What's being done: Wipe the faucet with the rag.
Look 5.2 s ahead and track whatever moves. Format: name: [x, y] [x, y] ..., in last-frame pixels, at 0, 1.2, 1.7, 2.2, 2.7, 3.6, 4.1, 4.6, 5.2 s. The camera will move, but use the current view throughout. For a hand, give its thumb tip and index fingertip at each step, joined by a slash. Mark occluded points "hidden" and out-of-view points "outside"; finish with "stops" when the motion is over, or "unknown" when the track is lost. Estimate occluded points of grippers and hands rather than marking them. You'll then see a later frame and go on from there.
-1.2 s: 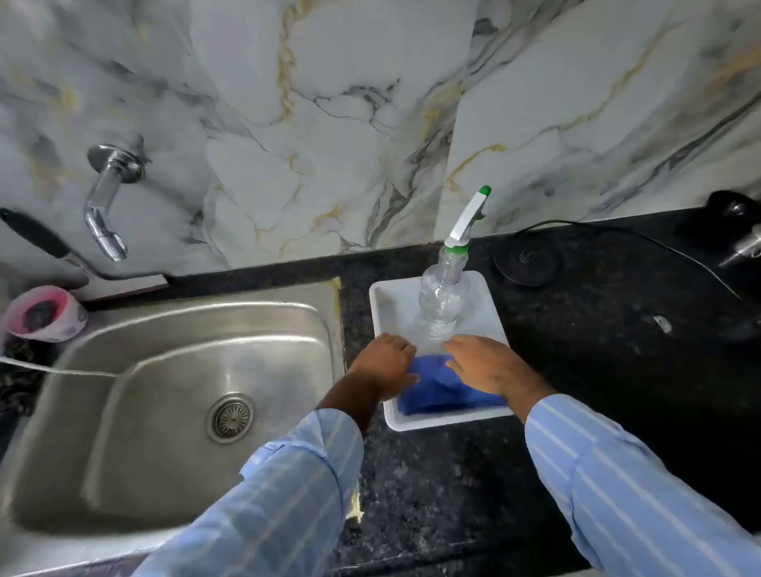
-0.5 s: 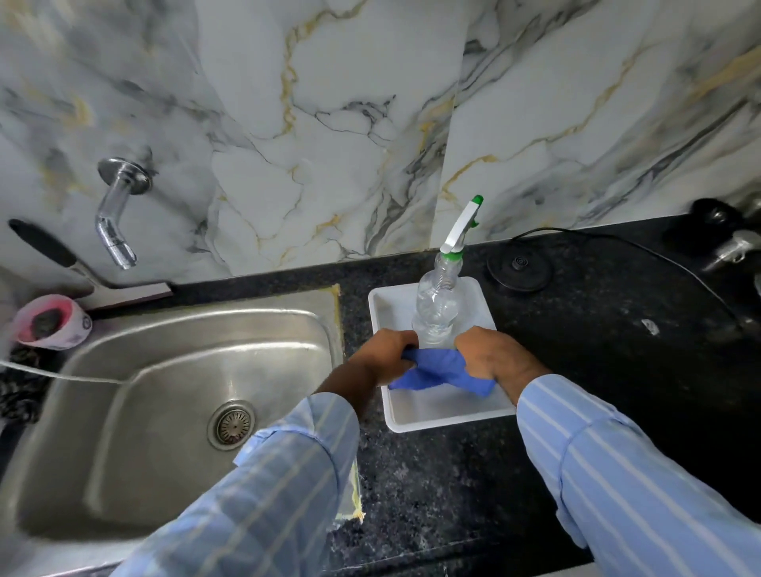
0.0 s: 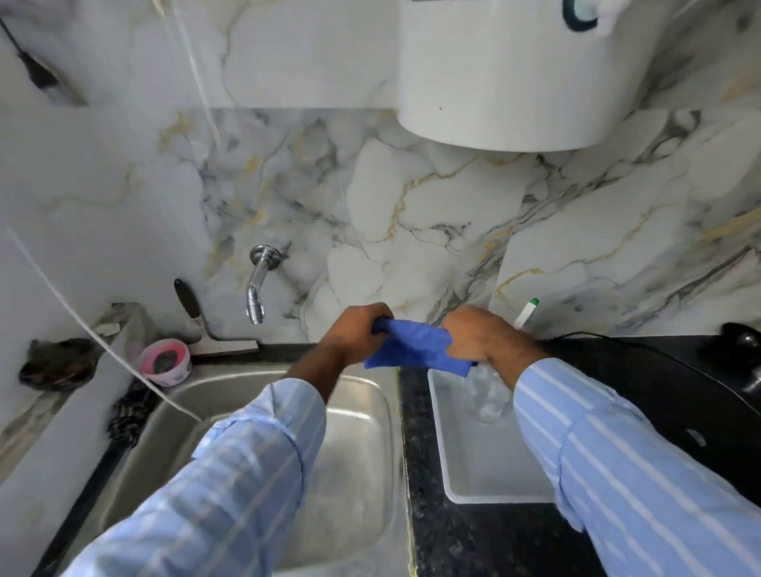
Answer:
blue cloth rag: [416, 345] [281, 263] [277, 256] [285, 270] [278, 266] [266, 297] [270, 326] [270, 278] [275, 269]
left hand: [378, 334]/[387, 325] [276, 257]/[260, 259] [275, 259]/[274, 268] [276, 272]/[265, 268] [271, 265]/[273, 273] [265, 300]/[250, 283] [261, 336]/[253, 329] [266, 278]/[254, 284] [271, 266]/[266, 270]
right hand: [457, 342]/[462, 345] [273, 184]/[272, 163] [271, 179]/[263, 143] stops

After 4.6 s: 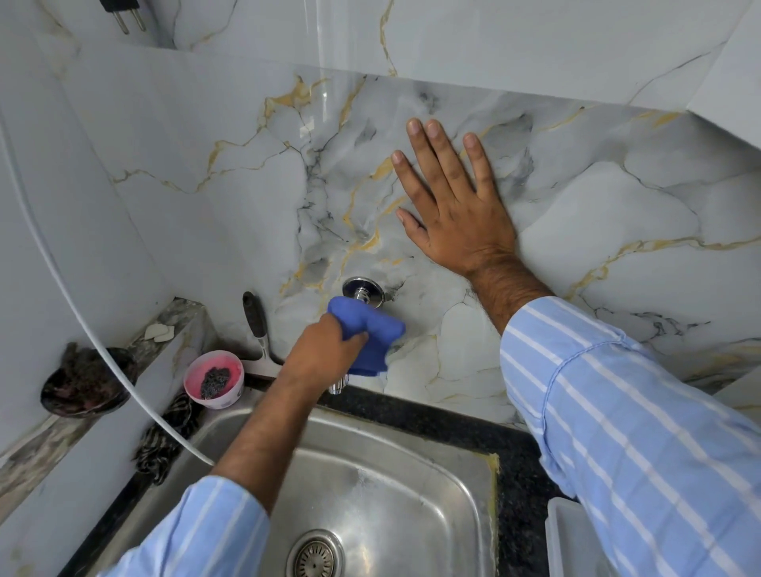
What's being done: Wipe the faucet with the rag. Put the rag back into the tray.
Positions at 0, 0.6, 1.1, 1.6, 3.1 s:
blue cloth rag: [367, 333] [376, 318] [361, 355] [355, 387] outside
left hand: [363, 334]/[343, 333] [371, 313]/[362, 313] [361, 357]/[338, 345] [358, 387]/[334, 395] outside
right hand: [407, 197]/[410, 140] [409, 198]/[410, 140] [408, 198]/[410, 140] [403, 203]/[405, 144] outside

